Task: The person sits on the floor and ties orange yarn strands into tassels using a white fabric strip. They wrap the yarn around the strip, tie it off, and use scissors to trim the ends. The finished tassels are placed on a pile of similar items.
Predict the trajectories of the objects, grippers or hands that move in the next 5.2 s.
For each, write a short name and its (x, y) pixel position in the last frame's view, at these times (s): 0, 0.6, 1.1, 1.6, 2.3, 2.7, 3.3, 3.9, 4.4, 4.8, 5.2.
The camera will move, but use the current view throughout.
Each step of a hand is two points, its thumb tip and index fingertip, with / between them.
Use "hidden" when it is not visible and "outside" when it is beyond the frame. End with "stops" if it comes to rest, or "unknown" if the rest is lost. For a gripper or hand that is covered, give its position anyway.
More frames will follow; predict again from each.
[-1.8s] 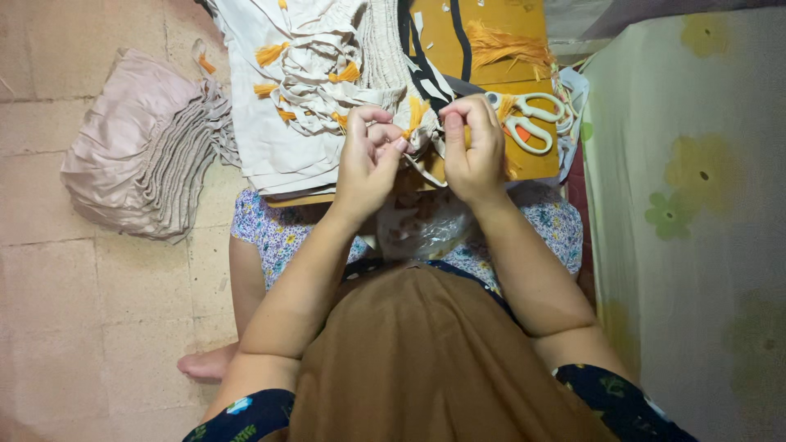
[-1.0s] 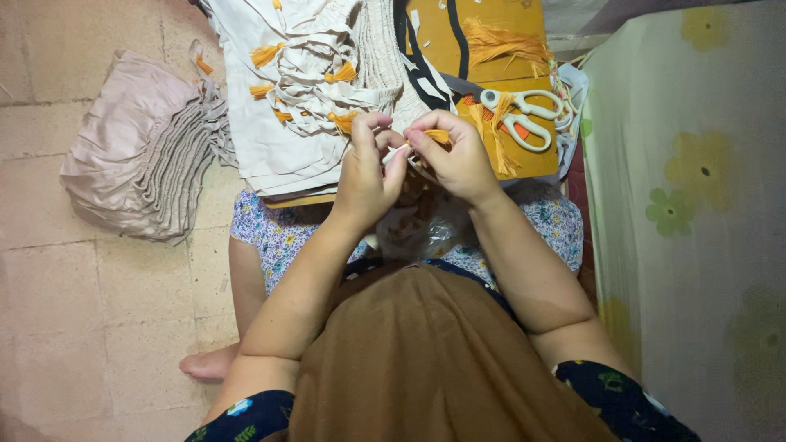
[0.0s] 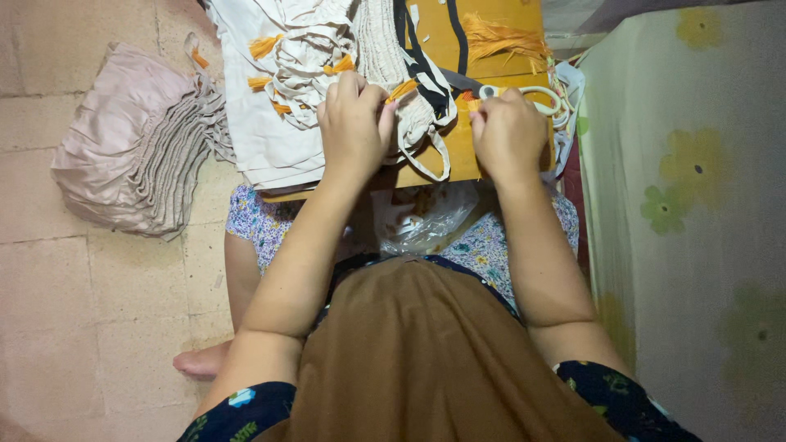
orange yarn tassel: (474, 107) (450, 103) (436, 107) (416, 119) (422, 120) (416, 127) (404, 113) (411, 121) (413, 123) (370, 114) (355, 101)
needle with thin thread: hidden hidden hidden hidden hidden hidden hidden hidden hidden (479, 130) (464, 143)
left hand: (393, 104)/(379, 104) (412, 115)/(419, 99) (434, 132)/(436, 145) (411, 126)/(425, 136) (417, 128)/(425, 139) (427, 131)/(423, 135) (416, 124)/(420, 124) (421, 131)/(425, 130) (426, 134)/(429, 134) (381, 121)/(384, 126) (348, 109)/(370, 115)
right hand: (474, 112)/(481, 114) (456, 111)/(453, 108) (435, 112)/(436, 119) (439, 117)/(431, 108) (430, 123)/(430, 120) (435, 123)/(433, 126) (432, 126)/(430, 128) (433, 126)/(429, 128) (438, 114)/(437, 121) (493, 114)/(495, 120) (464, 126)/(469, 127)

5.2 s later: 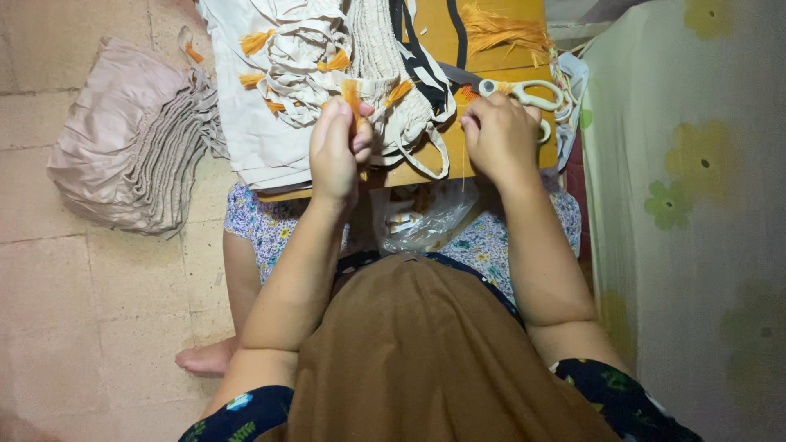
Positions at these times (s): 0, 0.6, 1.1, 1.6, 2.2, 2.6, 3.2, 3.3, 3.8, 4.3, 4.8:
orange yarn tassel: (351, 96) (388, 102) (397, 103) (389, 100) (385, 103) (391, 106) (360, 98) (366, 99) (421, 137) (414, 134) (388, 124)
needle with thin thread: (464, 138) hidden hidden hidden hidden hidden (473, 140) (474, 141) (449, 127) (438, 121) (464, 113)
left hand: (344, 105)/(367, 110) (391, 115)/(405, 121) (402, 117)/(413, 127) (390, 112)/(404, 118) (386, 113)/(400, 117) (390, 116)/(399, 119) (367, 110)/(371, 125) (371, 110)/(385, 112) (446, 153)/(444, 144) (449, 153)/(444, 132) (410, 135)/(408, 137)
right hand: (464, 120)/(469, 121) (424, 116)/(416, 112) (422, 114)/(422, 118) (410, 130)/(408, 114) (423, 124)/(414, 114) (416, 116)/(413, 120) (490, 118)/(493, 126) (490, 122)/(487, 125) (453, 115)/(452, 121) (444, 117)/(442, 120) (475, 87)/(476, 94)

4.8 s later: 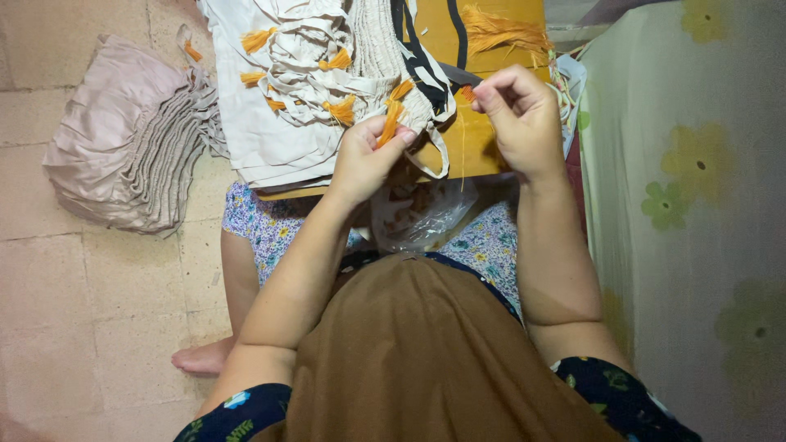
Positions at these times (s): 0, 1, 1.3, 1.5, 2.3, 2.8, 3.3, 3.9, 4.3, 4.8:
orange yarn tassel: (389, 123) (388, 122) (390, 117) (399, 115) (421, 140) (427, 134) (418, 132) (407, 130) (413, 130) (425, 127)
needle with thin thread: (465, 113) (461, 148) (463, 147) (462, 123) hidden hidden hidden hidden hidden hidden
left hand: (411, 134)/(409, 137) (409, 131)/(405, 129) (410, 125)/(409, 122) (388, 111)/(413, 124) (408, 154)/(432, 161) (424, 148)/(441, 159) (422, 146)/(427, 170) (410, 132)/(417, 158) (416, 134)/(425, 158) (411, 142)/(403, 102)
right hand: (476, 87)/(478, 94) (465, 141)/(463, 142) (472, 133)/(473, 133) (476, 107)/(466, 90) (429, 106)/(415, 101) (427, 116)/(420, 102) (415, 152)/(408, 123) (404, 148)/(410, 121) (412, 129)/(411, 116) (431, 118)/(423, 107)

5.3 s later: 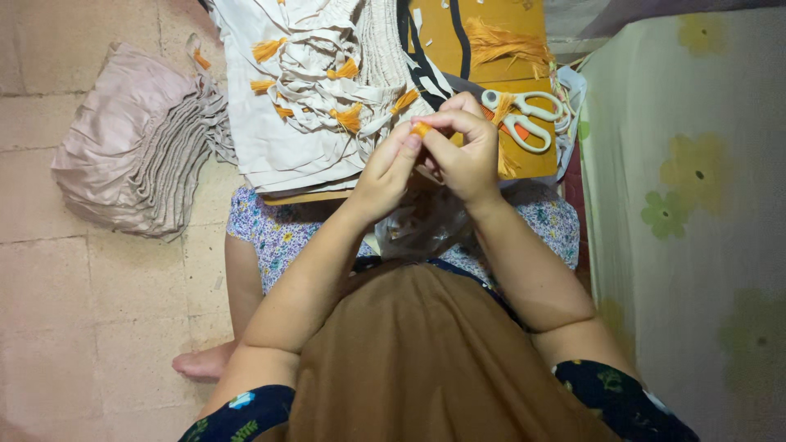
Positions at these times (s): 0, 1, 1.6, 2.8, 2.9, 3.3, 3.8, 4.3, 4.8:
orange yarn tassel: (420, 129) (417, 134) (444, 118) (428, 135) (426, 135) (428, 138) (427, 139) (424, 142) (431, 138)
white fabric strip: (430, 176) (433, 175) (431, 171) (420, 164) (420, 165) (418, 165) (421, 161) (423, 171) (428, 169)
left hand: (415, 134)/(441, 124) (413, 139)/(416, 157) (395, 129)/(380, 138) (426, 145)/(423, 140) (425, 143)/(420, 140) (425, 142)/(418, 145) (420, 145)/(412, 147) (423, 149)/(421, 145) (427, 148)/(430, 144)
right hand: (423, 124)/(419, 117) (430, 121)/(418, 117) (458, 103)/(457, 100) (430, 127)/(426, 126) (426, 130)/(424, 126) (433, 121)/(420, 135) (457, 118)/(419, 132) (439, 142)/(436, 126) (434, 142)/(438, 136)

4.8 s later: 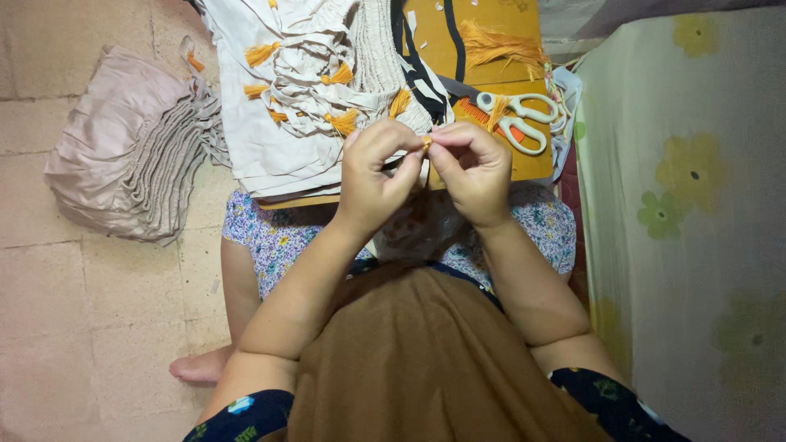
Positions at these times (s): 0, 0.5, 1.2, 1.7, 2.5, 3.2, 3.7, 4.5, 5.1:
orange yarn tassel: (426, 141) (425, 109) (411, 133) (421, 137) (401, 149) hidden hidden (430, 134) (428, 132)
white fabric strip: (424, 172) (419, 156) (420, 165) (411, 165) (416, 155) (372, 165) (371, 165) (413, 172) (416, 166)
needle with thin thread: hidden hidden hidden (406, 120) (463, 149) (465, 145) (486, 110) hidden hidden
left hand: (423, 151)/(426, 147) (412, 115)/(418, 114) (405, 118)/(416, 135) (414, 137)/(416, 148) (409, 149)/(412, 154) (448, 169)/(463, 161) (438, 178)/(449, 174) (424, 136)/(422, 147) (422, 132)/(415, 144)
right hand: (430, 145)/(433, 139) (432, 123)/(423, 78) (421, 128)/(420, 129) (417, 147)/(403, 114) (474, 139)/(475, 133) (465, 137)/(476, 138) (517, 73)/(512, 74) (464, 148)/(462, 148) (448, 146)/(457, 142)

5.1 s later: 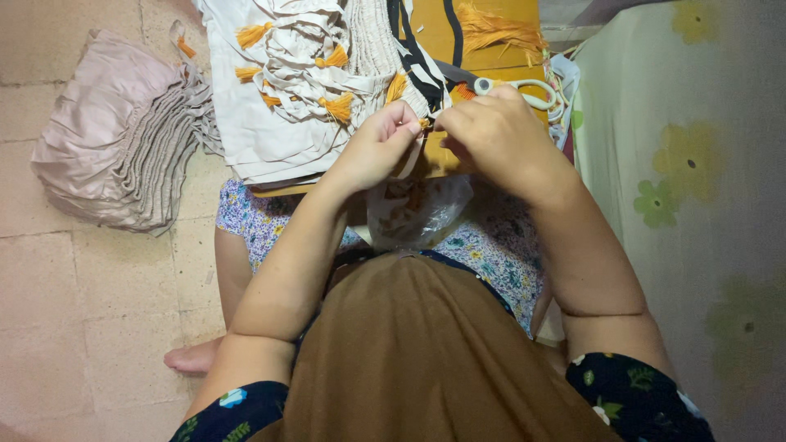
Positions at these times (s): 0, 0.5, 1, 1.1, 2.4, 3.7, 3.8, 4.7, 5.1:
orange yarn tassel: (424, 124) (424, 143) (420, 129) (417, 126) (435, 146) (424, 127) (424, 129) (387, 139) (420, 133)
left hand: (417, 124)/(410, 135) (420, 145)/(423, 151) (414, 129)/(417, 139) (413, 128)/(410, 135) (430, 144)/(428, 153) (419, 132)/(417, 129) (417, 130)/(418, 127) (422, 131)/(422, 126) (423, 136)/(422, 138)
right hand: (444, 138)/(453, 134) (427, 131)/(425, 133) (428, 140)/(421, 138) (430, 146)/(424, 141) (430, 127)/(427, 129) (425, 114)/(422, 119) (425, 115)/(422, 119) (424, 120)/(425, 121) (423, 127)/(424, 126)

